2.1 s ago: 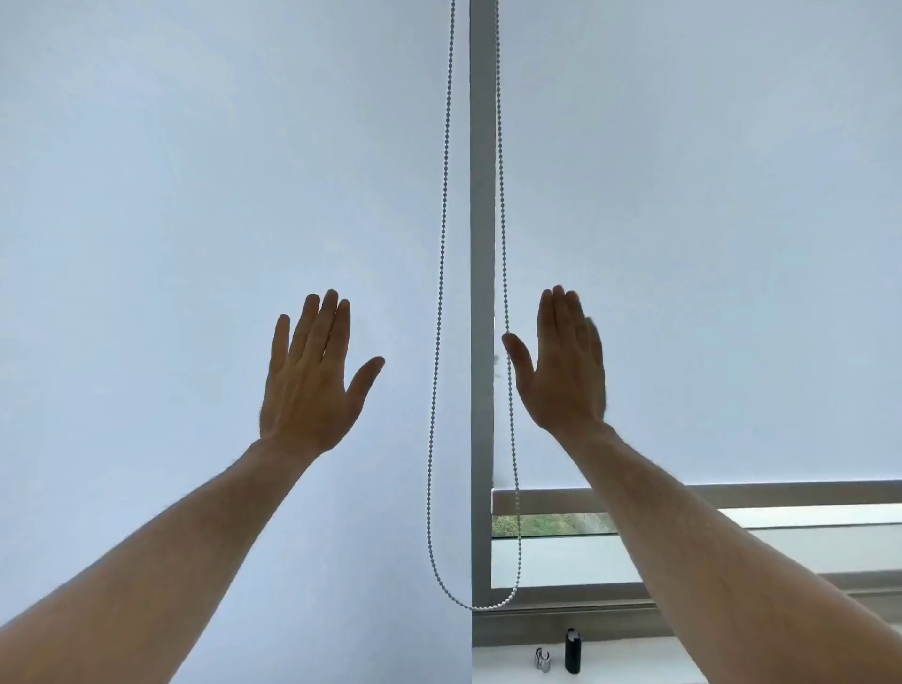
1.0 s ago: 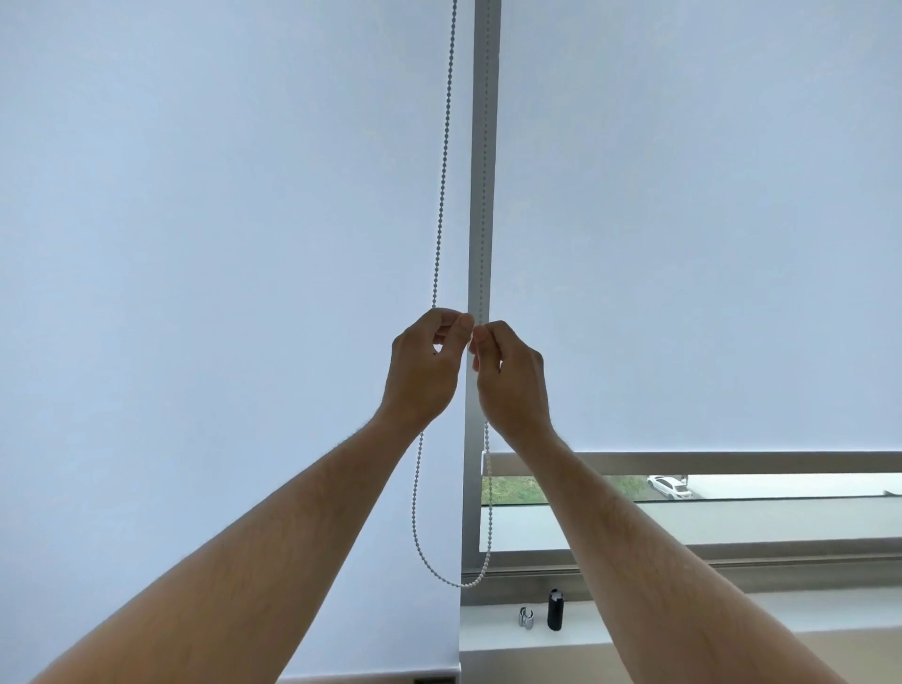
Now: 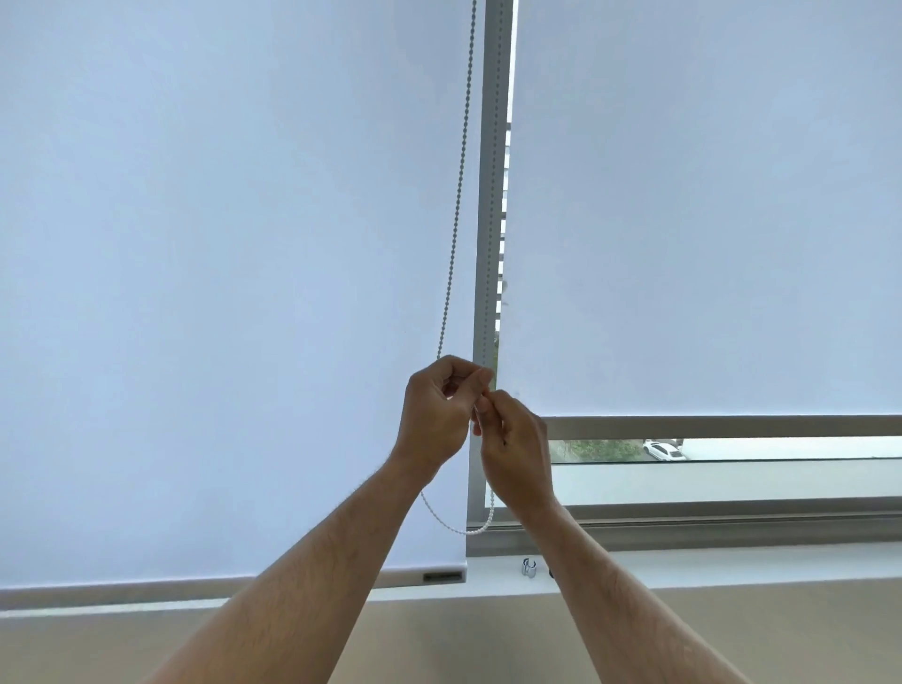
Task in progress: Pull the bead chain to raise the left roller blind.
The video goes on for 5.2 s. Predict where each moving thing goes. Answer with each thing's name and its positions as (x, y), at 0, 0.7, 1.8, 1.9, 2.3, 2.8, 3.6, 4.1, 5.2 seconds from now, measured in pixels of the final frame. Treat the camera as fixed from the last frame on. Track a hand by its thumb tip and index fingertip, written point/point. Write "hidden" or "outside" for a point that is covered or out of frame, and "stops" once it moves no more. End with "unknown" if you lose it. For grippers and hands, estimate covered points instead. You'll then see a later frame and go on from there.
white bead chain: (488, 386) (480, 394) (471, 370) (473, 380) (486, 360) (483, 330) (473, 348) (490, 309) (481, 285)
white roller blind: (237, 296) (219, 289) (221, 254) (219, 245) (223, 230) (224, 217) (198, 167) (191, 136) (184, 54)
left hand: (482, 377)/(483, 388) (485, 468)/(485, 480) (474, 343)/(478, 352) (477, 364)/(480, 374) (490, 412)/(488, 423) (463, 317)/(478, 334) (482, 318)/(489, 337) (494, 376)/(493, 395) (497, 215)/(508, 239)
right hand: (481, 400)/(477, 428) (485, 319)/(473, 347) (501, 390)/(467, 410) (516, 356)/(476, 375) (488, 274)/(468, 290) (486, 335)/(470, 354) (511, 299)/(477, 333) (503, 194)/(475, 206) (495, 292)/(466, 333)

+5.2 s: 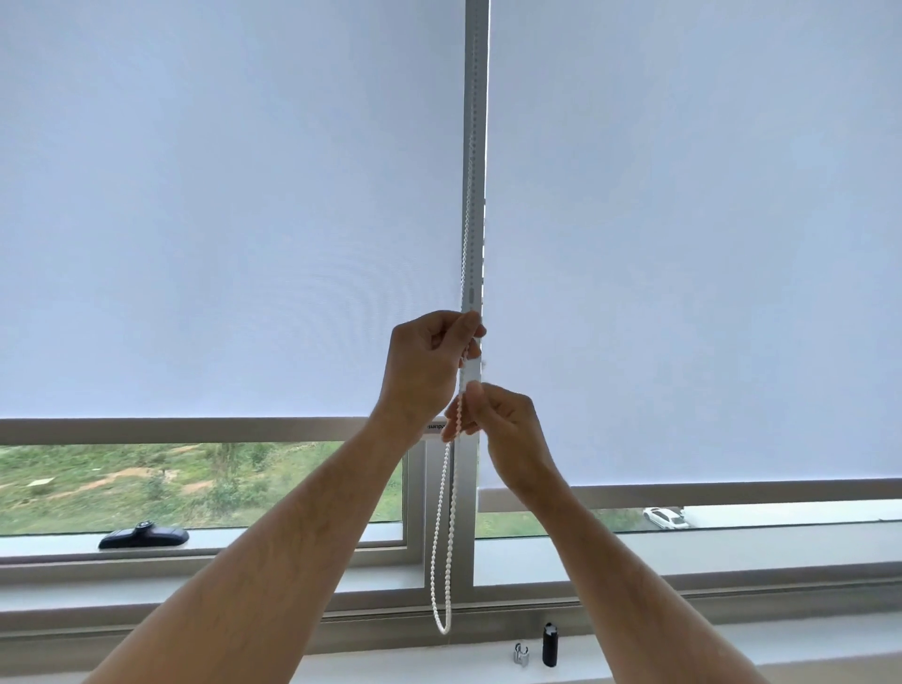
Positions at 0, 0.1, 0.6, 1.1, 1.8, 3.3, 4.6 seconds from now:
white bead chain: (461, 374) (458, 372) (473, 338) (485, 332) (476, 308) (481, 247) (478, 233)
white roller blind: (231, 219) (226, 215) (208, 186) (194, 166) (208, 116) outside outside
left hand: (473, 315)/(483, 335) (472, 321)/(481, 341) (475, 381)/(486, 401) (467, 377)/(479, 395) (492, 235)/(500, 266) (466, 181)/(488, 205) (482, 284)/(486, 303)
right hand: (474, 378)/(449, 415) (490, 362)/(453, 403) (490, 224)/(456, 255) (482, 248)/(469, 286) (474, 338)/(460, 379) (489, 239)/(467, 272) (481, 131)/(460, 156)

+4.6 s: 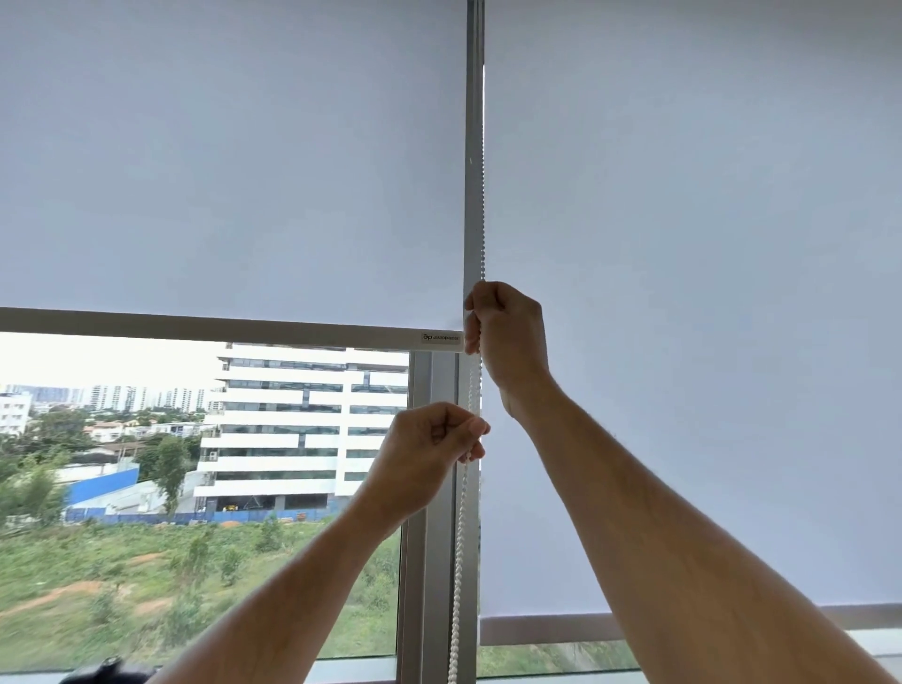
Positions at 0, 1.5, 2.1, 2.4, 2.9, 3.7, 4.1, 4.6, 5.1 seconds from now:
white bead chain: (478, 374) (491, 361) (483, 319) (470, 317) (481, 320) (481, 281) (477, 278) (488, 259) (495, 284)
white roller blind: (233, 169) (230, 100) (224, 59) (224, 39) (220, 21) outside outside outside outside
left hand: (482, 418)/(486, 433) (488, 411)/(501, 429) (439, 289)/(456, 313) (471, 240)/(483, 261) (489, 290)/(497, 311) (434, 296)/(454, 335) (477, 196)/(486, 223) (488, 252)/(493, 270) (500, 333)/(504, 357)
right hand: (479, 294)/(462, 314) (497, 254)/(472, 284) (483, 299)/(465, 338) (470, 358)/(455, 396) (520, 298)/(477, 337) (483, 253)/(458, 294) (474, 314)/(453, 359) (530, 267)/(475, 309) (486, 202)/(459, 230)

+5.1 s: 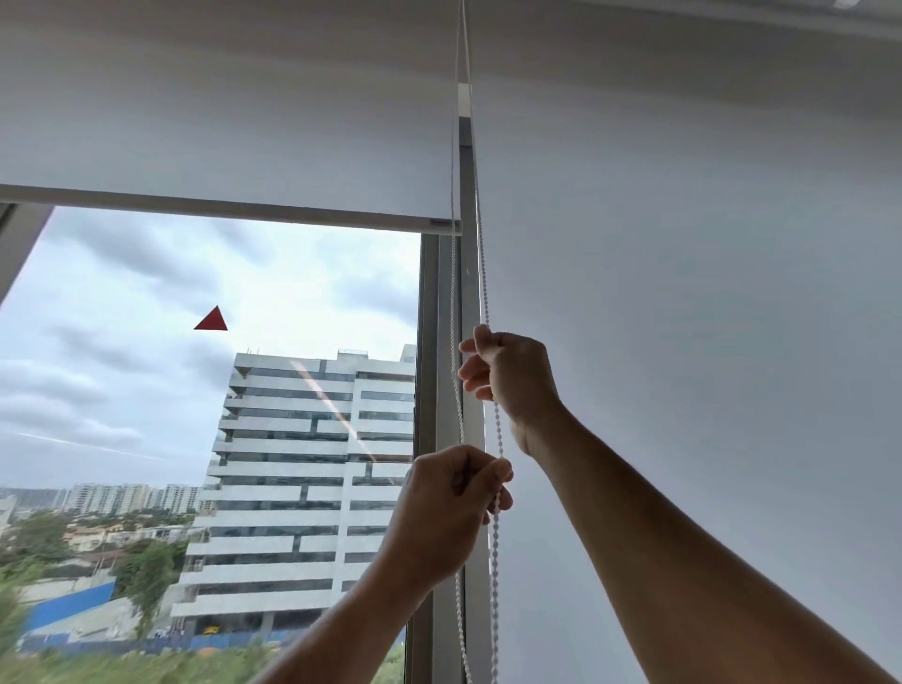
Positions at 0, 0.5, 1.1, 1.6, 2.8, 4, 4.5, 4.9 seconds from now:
white bead chain: (495, 409) (483, 383) (481, 380) (489, 395) (485, 366) (482, 353) (484, 353) (484, 346)
white roller blind: (228, 109) (243, 102) (242, 68) (212, 49) (243, 32) (236, 18) (249, 21) (236, 11)
left hand: (502, 458)/(508, 484) (435, 390)/(457, 426) (492, 369)/(495, 384) (504, 440)/(502, 460) (490, 301)/(500, 341) (439, 303)/(458, 342) (494, 306)/(492, 326) (500, 329)/(493, 351)
right hand: (482, 329)/(458, 354) (482, 373)/(456, 406) (492, 436)/(449, 496) (500, 315)/(468, 342) (491, 395)/(462, 447) (479, 356)/(462, 391) (481, 376)/(462, 425) (529, 300)/(483, 348)

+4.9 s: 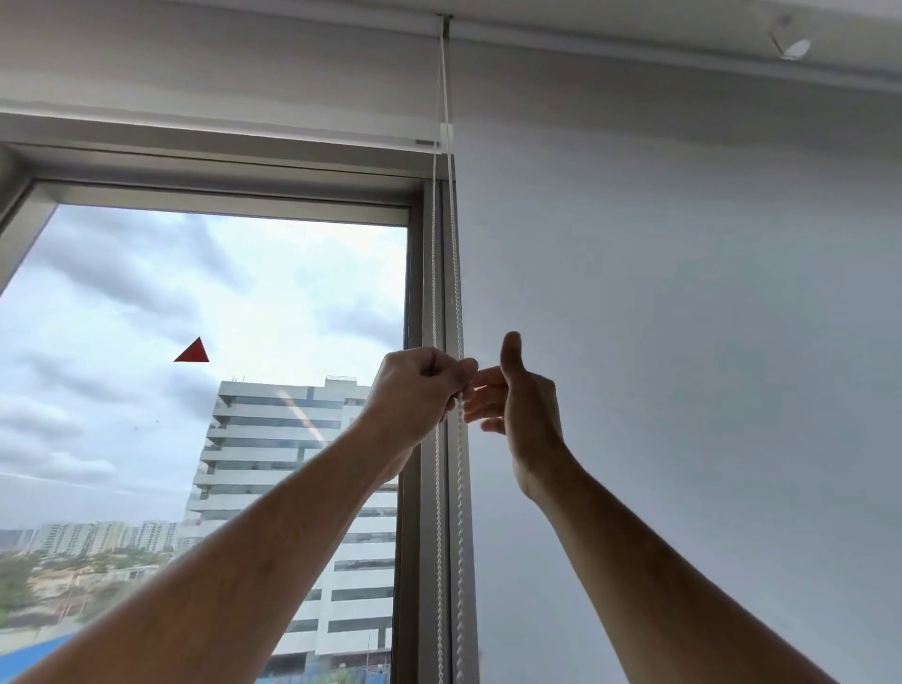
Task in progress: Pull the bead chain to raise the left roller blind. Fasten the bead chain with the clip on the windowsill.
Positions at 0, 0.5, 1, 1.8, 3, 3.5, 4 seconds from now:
white bead chain: (461, 381) (470, 404) (460, 414) (468, 609) outside outside outside
white roller blind: (220, 68) (186, 49) (214, 75) hidden hidden hidden hidden
left hand: (476, 364)/(470, 386) (487, 426)/(479, 453) (480, 454)/(484, 461) (491, 664)/(483, 644) outside outside outside
right hand: (504, 335)/(461, 383) (466, 336)/(448, 358) (457, 377)/(444, 376) (460, 559)/(458, 554) outside outside outside

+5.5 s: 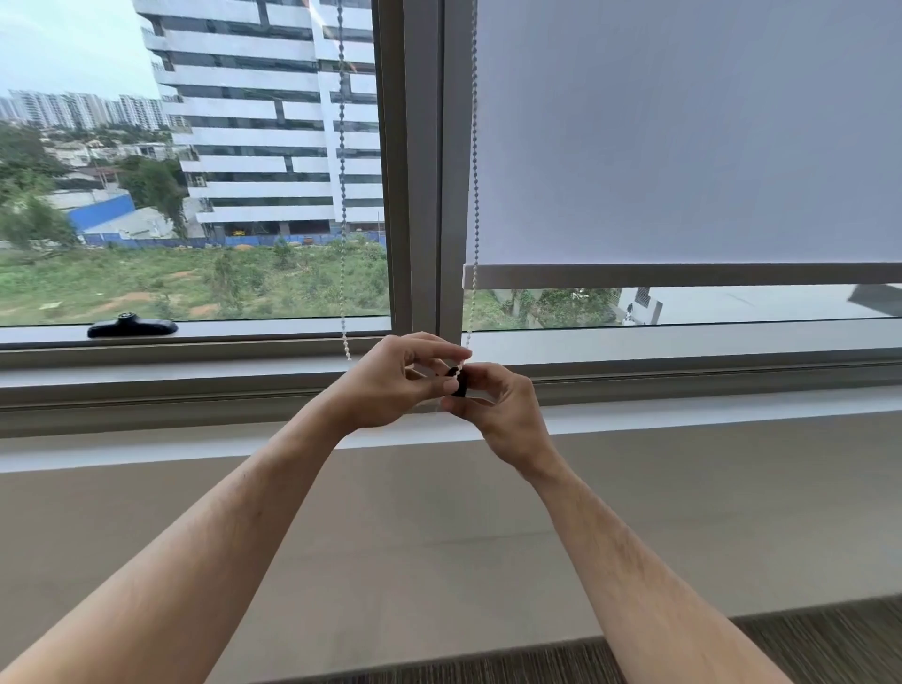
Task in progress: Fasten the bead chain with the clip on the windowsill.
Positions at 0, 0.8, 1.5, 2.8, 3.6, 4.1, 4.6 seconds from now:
white bead chain: (475, 212) (476, 209) (434, 216) (439, 226) (440, 208) (423, 199) (437, 197)
black chain weight: (457, 382) (457, 359) (459, 328) (470, 327) (460, 331) (448, 343) (436, 342)
small silver clip: hidden hidden hidden (498, 413) (487, 318) (467, 312) (457, 312)
left hand: (458, 385)/(467, 359) (459, 387)/(472, 349) (456, 363)/(464, 322) (455, 375)/(463, 336) (460, 368)/(464, 324) (458, 366)/(457, 322) (452, 363)/(456, 318)
right hand: (443, 400)/(447, 375) (441, 394)/(473, 362) (470, 386)/(480, 363) (490, 417)/(495, 415) (485, 320)/(480, 298) (465, 320)/(473, 306) (459, 327)/(470, 309)

